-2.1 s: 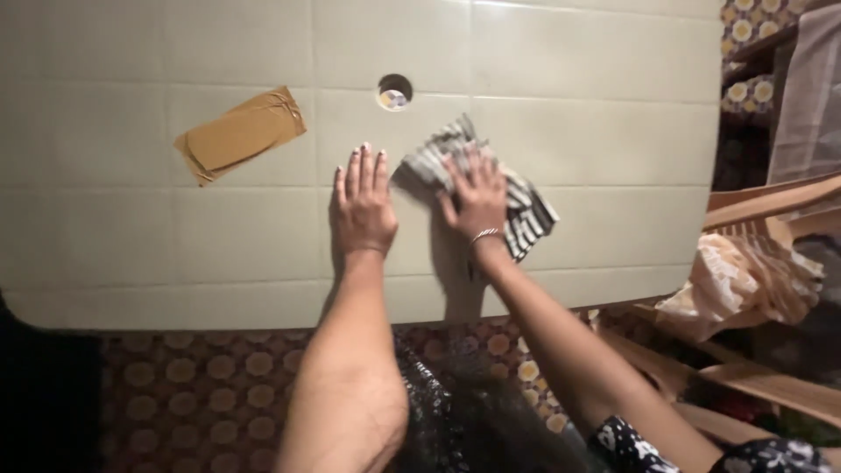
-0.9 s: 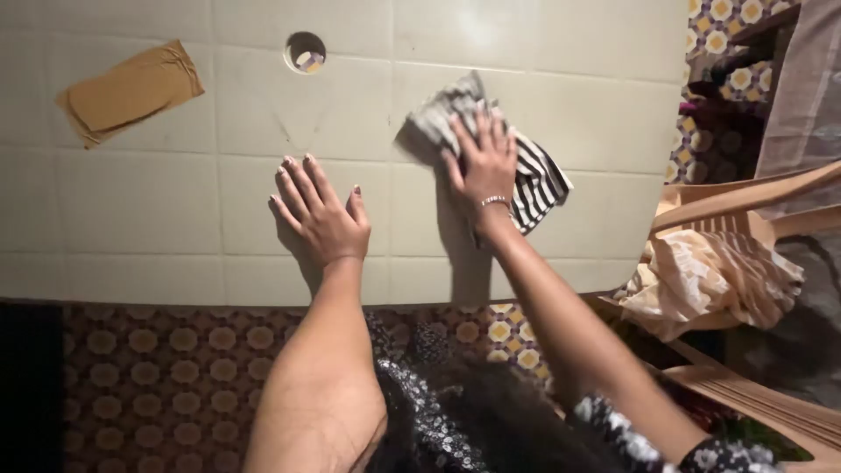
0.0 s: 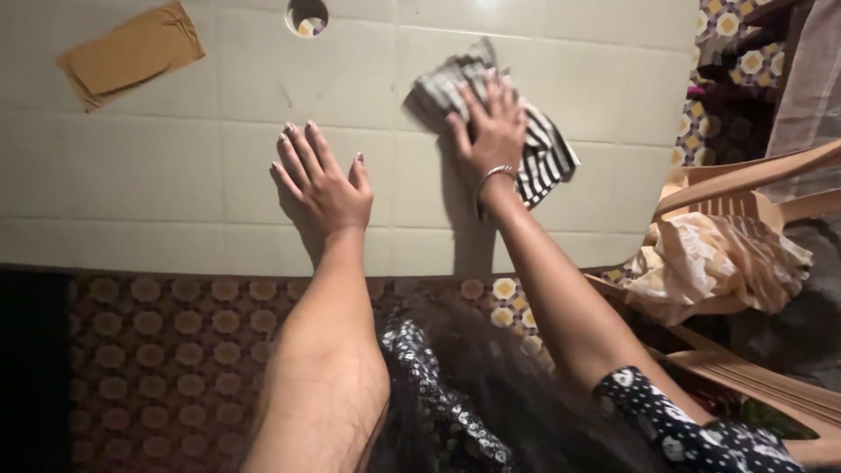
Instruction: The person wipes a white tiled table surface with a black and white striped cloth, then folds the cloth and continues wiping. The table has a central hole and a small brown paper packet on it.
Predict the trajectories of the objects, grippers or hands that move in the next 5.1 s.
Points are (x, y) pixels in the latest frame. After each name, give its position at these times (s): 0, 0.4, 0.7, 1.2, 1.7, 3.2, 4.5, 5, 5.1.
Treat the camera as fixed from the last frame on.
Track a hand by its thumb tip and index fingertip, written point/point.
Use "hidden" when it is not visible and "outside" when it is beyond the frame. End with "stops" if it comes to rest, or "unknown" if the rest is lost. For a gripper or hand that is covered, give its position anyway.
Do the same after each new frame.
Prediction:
black and white striped cloth: (497, 121) (556, 122) (555, 108) (519, 136) (450, 115) (537, 95) outside outside outside
left hand: (358, 159)/(306, 126) (360, 160)/(309, 126) (360, 159)/(309, 124) (359, 159)/(308, 121) (348, 155)/(309, 117) outside outside stops
right hand: (461, 115)/(476, 82) (518, 139)/(507, 106) (518, 95)/(530, 62) (485, 160)/(474, 125) (420, 121)/(423, 75) (517, 62)/(551, 39) outside outside outside

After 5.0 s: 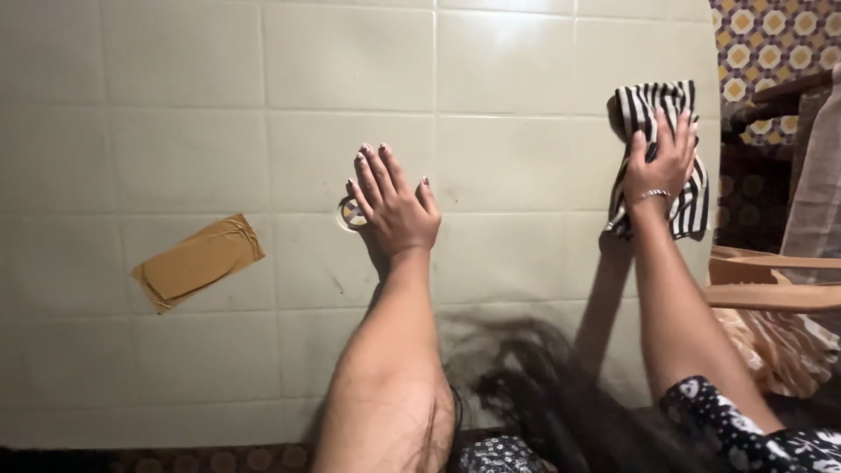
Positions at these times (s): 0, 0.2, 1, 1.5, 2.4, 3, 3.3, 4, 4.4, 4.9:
black and white striped cloth: (660, 158) (608, 143) (634, 135) (478, 52) (596, 183) (670, 131) (580, 81) (502, 214) (508, 95) (642, 213)
left hand: (424, 182)/(380, 148) (424, 181)/(380, 147) (431, 180)/(388, 144) (431, 179)/(390, 142) (428, 170)/(389, 135) (436, 193)/(401, 154) (436, 192)/(404, 152) (420, 191)/(400, 147) (421, 193)/(401, 149) (422, 198)/(403, 156)
right hand: (637, 135)/(660, 108) (580, 108)/(612, 86) (602, 104)/(637, 83) (433, 69)/(438, 24) (565, 168)/(592, 138) (630, 116)/(646, 81) (544, 60)/(572, 32) (462, 219)/(466, 180) (473, 105)/(478, 60) (625, 187)/(658, 166)

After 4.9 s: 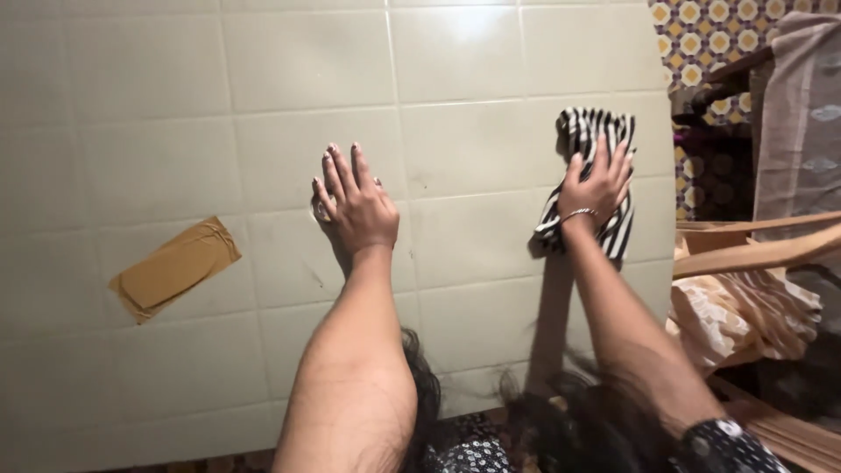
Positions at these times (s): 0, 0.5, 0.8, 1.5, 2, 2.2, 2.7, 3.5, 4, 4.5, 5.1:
black and white striped cloth: (593, 181) (573, 210) (573, 210) (572, 202) (576, 199) (576, 197) (576, 197) (561, 188) (510, 230) (507, 230) (494, 241)
left hand: (376, 187)/(352, 146) (379, 182)/(354, 141) (382, 178)/(358, 137) (386, 171)/(363, 130) (386, 170)/(363, 129) (385, 169)/(362, 127) (387, 169)/(363, 127) (387, 176)/(363, 137) (380, 197)/(360, 165) (453, 211)/(454, 198) (464, 226)/(442, 221)
right hand: (573, 158)/(600, 135) (558, 186)/(588, 166) (558, 187)/(589, 166) (556, 181)/(588, 158) (555, 180)/(588, 157) (554, 179)/(588, 155) (555, 179)/(589, 155) (534, 184)/(555, 150) (495, 256)/(488, 210) (529, 250)/(534, 226) (538, 246)/(546, 253)

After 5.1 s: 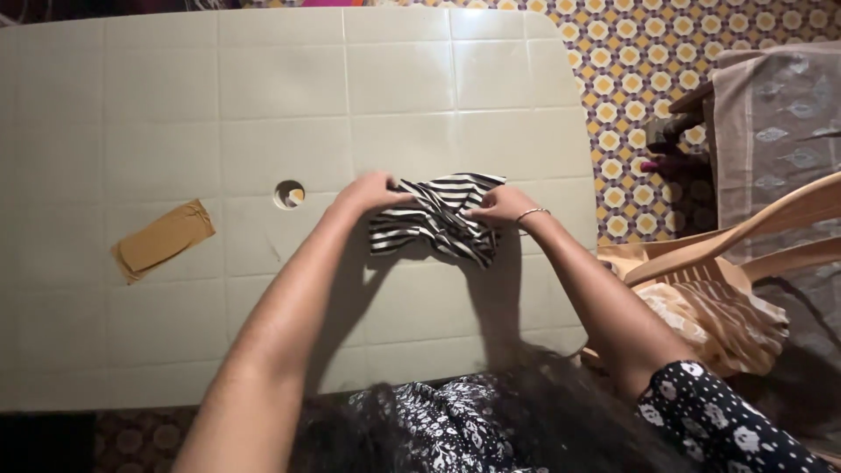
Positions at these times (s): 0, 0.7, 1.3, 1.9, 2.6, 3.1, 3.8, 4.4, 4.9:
black and white striped cloth: (435, 217) (430, 186) (441, 214) (443, 254) (437, 172) (434, 162) (426, 151) (431, 207) (437, 178)
left hand: (408, 204)/(393, 204) (387, 176)/(395, 171) (407, 263)/(402, 262) (401, 202)/(399, 189) (407, 228)/(417, 195) (424, 278)/(423, 274) (372, 222)/(379, 219) (376, 262)/(389, 253) (374, 134)/(378, 130)
right hand: (469, 217)/(481, 226) (451, 233)/(457, 222) (492, 259)/(490, 256) (475, 202)/(471, 199) (472, 219)/(462, 186) (476, 292)/(464, 270) (489, 214)/(480, 203) (486, 241)/(483, 238) (497, 131)/(495, 129)

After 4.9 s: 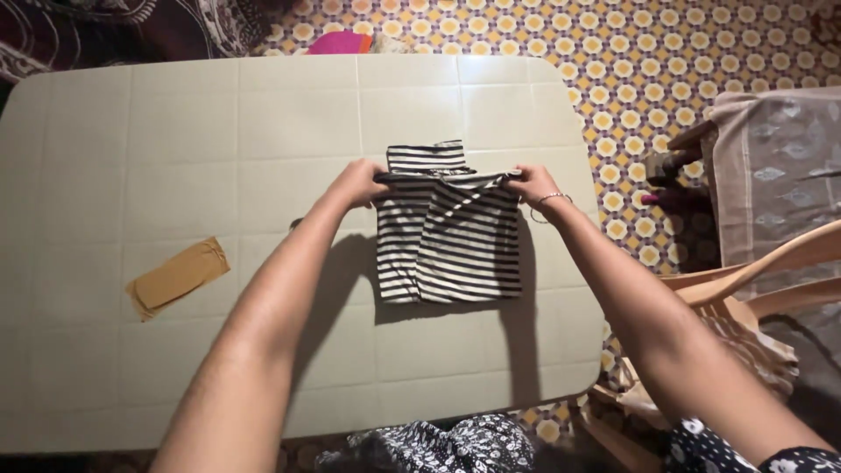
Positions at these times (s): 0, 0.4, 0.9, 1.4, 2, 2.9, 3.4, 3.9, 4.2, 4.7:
black and white striped cloth: (447, 230) (447, 204) (450, 195) (450, 193) (465, 275) (456, 228) (450, 243) (443, 226) (439, 169) (439, 155)
left hand: (386, 190)/(389, 185) (382, 147)/(378, 123) (412, 259)/(409, 257) (401, 266)/(411, 259) (418, 295)/(415, 299) (411, 242)/(410, 241) (406, 212)/(404, 181) (442, 225)/(429, 190) (437, 167)/(429, 134) (442, 154)/(434, 120)
right hand: (505, 184)/(503, 181) (504, 141)/(510, 128) (512, 259)/(503, 252) (518, 246)/(520, 242) (541, 304)/(537, 307) (506, 256)/(497, 245) (495, 210)/(485, 186) (449, 234)/(439, 200) (445, 171)/(441, 136) (444, 155)/(449, 120)

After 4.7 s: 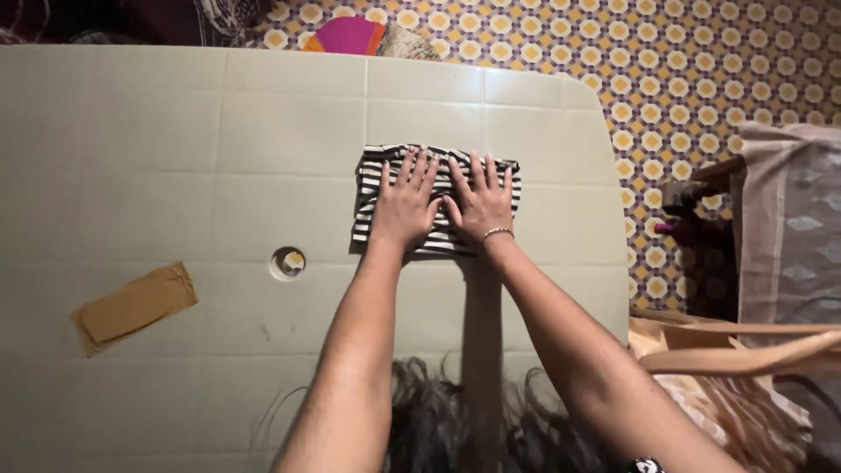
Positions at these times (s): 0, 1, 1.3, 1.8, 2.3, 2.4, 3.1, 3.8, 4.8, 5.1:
black and white striped cloth: (436, 201) (426, 313) (428, 300) (428, 202) (433, 172) (434, 172) (426, 236) (424, 269) (510, 174) (500, 231)
left hand: (440, 201)/(434, 160) (369, 268)/(376, 231) (427, 291)/(418, 258) (432, 195)/(418, 159) (433, 159)/(423, 119) (432, 161)/(425, 120) (421, 230)/(410, 198) (419, 259)/(407, 223) (514, 172)/(502, 132) (504, 230)/(493, 187)
right hand: (443, 200)/(452, 160) (477, 302)/(490, 280) (432, 286)/(452, 252) (436, 188)/(448, 153) (438, 130)/(457, 110) (438, 126)/(454, 113) (421, 226)/(442, 189) (424, 252)/(435, 218) (519, 171)/(526, 133) (509, 229)/(519, 190)

